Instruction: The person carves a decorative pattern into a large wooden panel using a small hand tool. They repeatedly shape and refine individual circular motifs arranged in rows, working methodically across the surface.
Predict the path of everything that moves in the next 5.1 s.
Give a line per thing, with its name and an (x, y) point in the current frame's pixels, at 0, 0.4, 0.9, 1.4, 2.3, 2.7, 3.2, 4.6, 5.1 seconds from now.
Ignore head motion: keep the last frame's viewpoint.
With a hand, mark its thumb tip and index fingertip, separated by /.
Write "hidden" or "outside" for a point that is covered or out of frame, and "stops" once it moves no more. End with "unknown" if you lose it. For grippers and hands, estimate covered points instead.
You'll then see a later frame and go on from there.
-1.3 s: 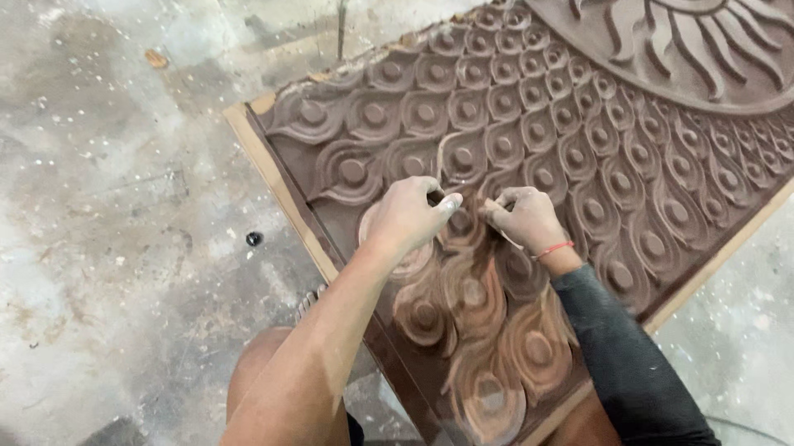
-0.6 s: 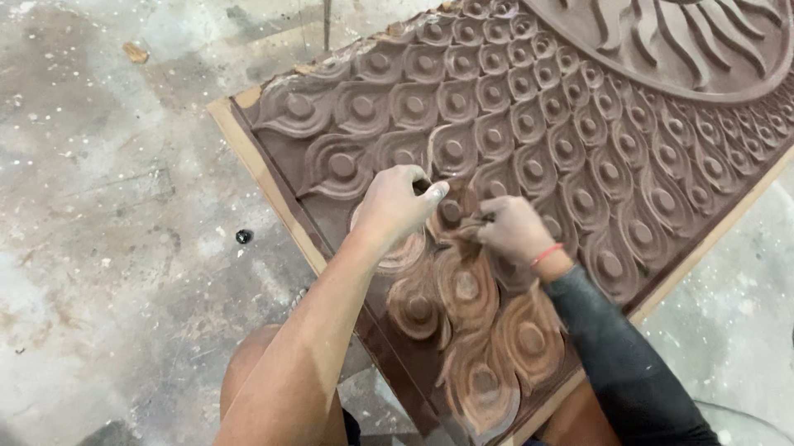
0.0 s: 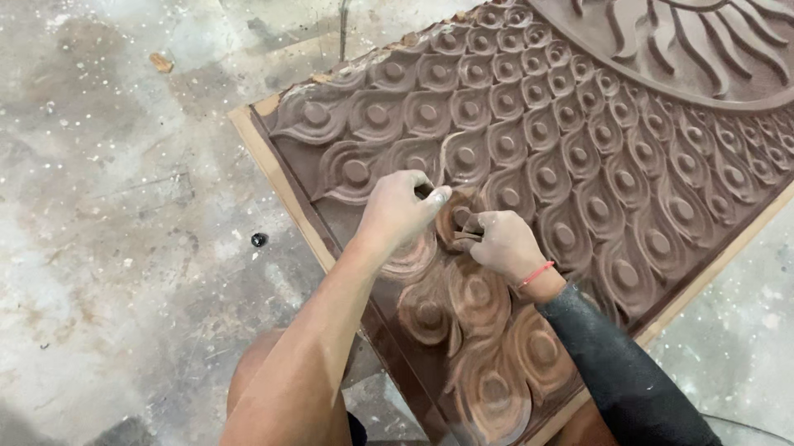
small folded piece of sandpaper: (469, 233) (452, 222) (460, 192) (478, 184) (494, 180) (478, 186) (452, 219) (447, 245) (449, 243)
left hand: (448, 191)/(430, 193) (438, 181)/(420, 192) (442, 174)/(428, 183) (445, 174)/(429, 183) (453, 180)/(436, 189) (453, 179)/(436, 183) (455, 185)/(436, 188) (450, 190)/(432, 190) (452, 194)/(432, 194)
right hand: (450, 240)/(460, 230) (440, 222)/(452, 215) (451, 194)/(466, 192) (462, 186)/(482, 186) (486, 173)/(504, 179) (467, 186)/(484, 186) (438, 218)/(454, 215) (439, 250)/(447, 241) (443, 245)/(451, 239)

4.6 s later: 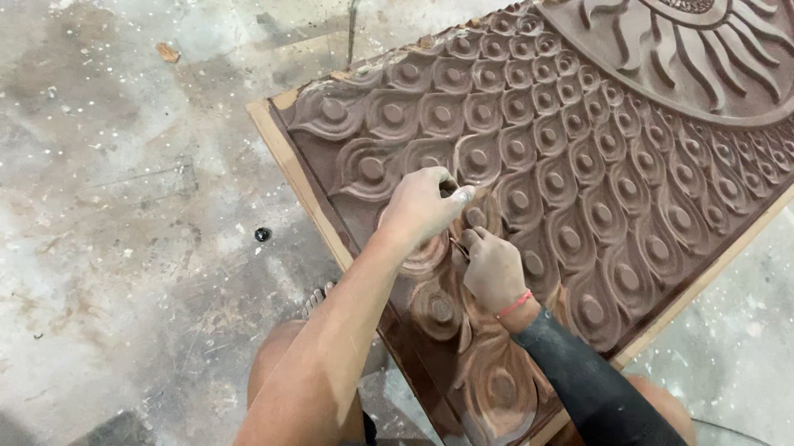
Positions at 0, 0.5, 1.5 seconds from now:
small folded piece of sandpaper: (460, 247) (463, 244) (486, 238)
right hand: (453, 251)/(461, 242) (458, 246)/(465, 241) (491, 251)/(482, 246)

